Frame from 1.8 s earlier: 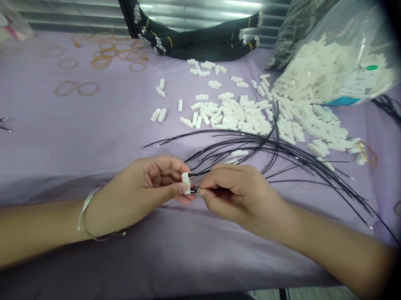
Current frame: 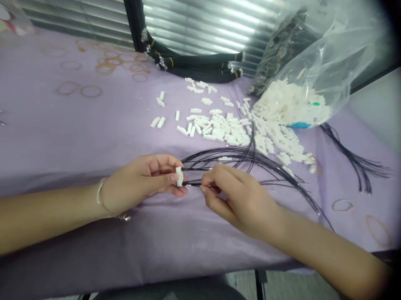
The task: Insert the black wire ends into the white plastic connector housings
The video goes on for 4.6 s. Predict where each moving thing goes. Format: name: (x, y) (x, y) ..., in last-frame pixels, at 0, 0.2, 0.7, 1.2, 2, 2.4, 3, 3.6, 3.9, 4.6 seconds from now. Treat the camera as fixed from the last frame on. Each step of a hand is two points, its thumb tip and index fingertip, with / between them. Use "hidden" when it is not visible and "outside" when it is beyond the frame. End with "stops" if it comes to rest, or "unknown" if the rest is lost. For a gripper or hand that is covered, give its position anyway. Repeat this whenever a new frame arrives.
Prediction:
white connector housing: (179, 176) (180, 178) (180, 178) (181, 179) (185, 214) (186, 210) (186, 202) (176, 174) (176, 174) (177, 180)
thin black wire: hidden hidden hidden hidden (226, 156) (222, 152) (220, 153) (247, 165) (245, 164) (243, 164)
left hand: (186, 176)/(185, 175) (187, 179)/(186, 174) (186, 178)/(185, 175) (188, 180)/(185, 176) (184, 219)/(189, 228) unknown
right hand: (210, 185)/(208, 193) (202, 184)/(201, 190) (204, 184)/(202, 190) (201, 183)/(199, 190) (203, 162)/(201, 165) (190, 159)/(191, 160) (170, 161)/(171, 163) (200, 170)/(201, 178) (201, 171)/(202, 180) (192, 176)/(193, 184)

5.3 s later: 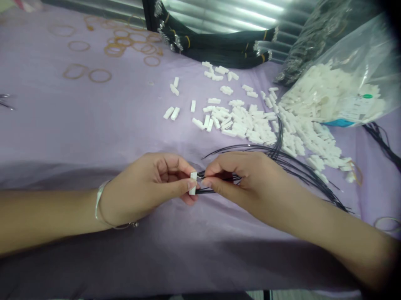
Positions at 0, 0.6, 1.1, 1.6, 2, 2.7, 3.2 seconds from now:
white connector housing: (193, 183) (194, 184) (199, 198) (198, 192) (195, 178) (196, 179) (197, 184)
thin black wire: hidden hidden (284, 157) (285, 156) (289, 175) stops
left hand: (202, 183)/(203, 185) (202, 185)/(200, 186) (199, 200)/(200, 202) (202, 197)/(202, 195) (201, 180)/(197, 169) (201, 180)/(196, 173) (205, 187)/(197, 177)
right hand: (208, 182)/(209, 192) (216, 178)/(215, 164) (219, 156)/(219, 155) (219, 149)/(217, 151) (220, 173)/(214, 159) (219, 175)/(218, 152) (219, 179)/(222, 166)

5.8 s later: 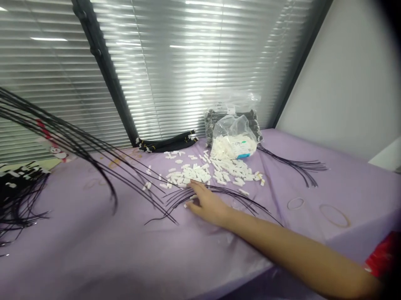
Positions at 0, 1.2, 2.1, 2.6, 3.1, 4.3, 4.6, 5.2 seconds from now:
white connector housing: (145, 187) (145, 187) (156, 193) (156, 199) (161, 201) (162, 205) stops
right hand: (186, 203)/(184, 187) (191, 203)/(188, 206) (189, 196)/(186, 198) (175, 196)/(175, 198) (174, 202)/(173, 205) (177, 208)/(177, 214) (177, 209)/(177, 215) (173, 201)/(170, 206)

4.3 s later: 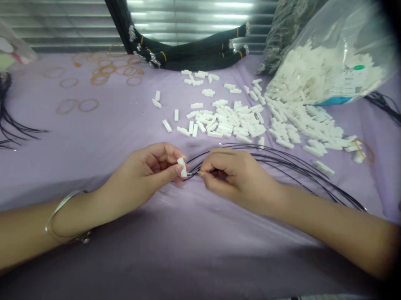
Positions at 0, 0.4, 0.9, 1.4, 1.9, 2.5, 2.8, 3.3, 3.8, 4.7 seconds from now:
white connector housing: (182, 167) (183, 169) (182, 168) (183, 169) (183, 169) (184, 173) (185, 174) (187, 186) (183, 175) (184, 172)
thin black wire: hidden hidden hidden hidden hidden hidden hidden (270, 156) (278, 158) (282, 159)
left hand: (189, 168)/(187, 166) (187, 171)/(187, 169) (190, 169)/(188, 167) (190, 169)/(190, 167) (189, 171)/(188, 168) (190, 173)/(190, 171) (192, 176)/(192, 175) (190, 187)/(190, 188) (190, 177)/(190, 175) (191, 175)/(190, 170)
right hand: (207, 175)/(207, 184) (206, 176)/(207, 186) (204, 167)/(196, 172) (203, 176)/(208, 171) (204, 175)/(212, 178) (196, 178)/(204, 180) (198, 171)/(203, 168) (208, 164)/(209, 169) (213, 159)/(213, 163) (215, 157)/(219, 166)

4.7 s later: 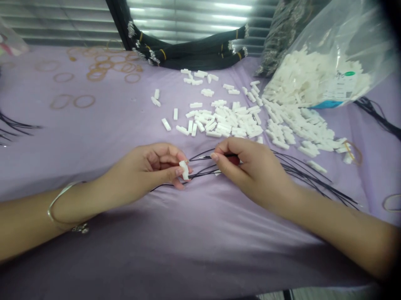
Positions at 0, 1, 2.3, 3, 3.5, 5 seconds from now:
white connector housing: (184, 170) (183, 169) (185, 173) (186, 173) (187, 179) (179, 159)
thin black wire: (279, 159) (281, 161) (276, 170) (276, 171) (273, 172) (260, 173)
left hand: (190, 173)/(190, 169) (189, 170)/(190, 168) (191, 175)/(193, 171) (189, 174)/(193, 170) (190, 181)/(197, 177) (181, 166)/(180, 167)
right hand: (214, 156)/(218, 165) (218, 161)/(218, 167) (204, 168)/(206, 173) (204, 169)/(205, 176) (199, 173)/(199, 179) (178, 207)/(179, 200)

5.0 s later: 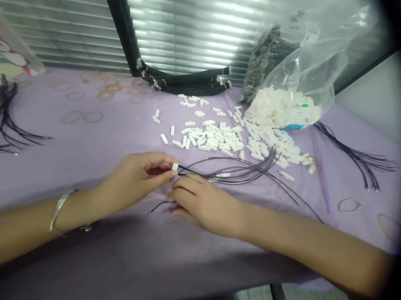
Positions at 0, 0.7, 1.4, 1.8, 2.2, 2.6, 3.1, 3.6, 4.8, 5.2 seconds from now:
white connector housing: (175, 168) (175, 172) (174, 172) (175, 172) (175, 173) (176, 174) (176, 175) (175, 175) (176, 182) (177, 182)
thin black wire: (241, 175) (237, 169) (232, 162) (233, 162) (233, 162) (231, 160) (231, 167) (228, 167) (229, 179) (230, 185)
thin black wire: (238, 179) (234, 173) (230, 163) (231, 164) (230, 162) (231, 165) (231, 169) (228, 168) (230, 181) (228, 190)
thin black wire: (229, 183) (229, 183) (244, 166) (246, 166) (244, 165) (244, 168) (244, 171) (243, 170) (227, 186) (227, 183)
left hand: (176, 174)/(175, 175) (179, 173)/(180, 169) (178, 175)/(178, 173) (179, 173)/(179, 171) (180, 175)/(179, 173) (180, 175)/(179, 175) (182, 178)/(180, 178) (182, 178)/(180, 177) (181, 188)/(181, 184) (182, 189)/(180, 188)
right hand: (173, 210)/(173, 204) (179, 207)/(181, 210) (193, 182)/(191, 184) (193, 181)/(194, 187) (192, 181)/(197, 188) (192, 182)/(193, 190) (193, 183)/(198, 195) (194, 184)/(200, 195) (201, 172)/(201, 171) (225, 153)/(224, 152)

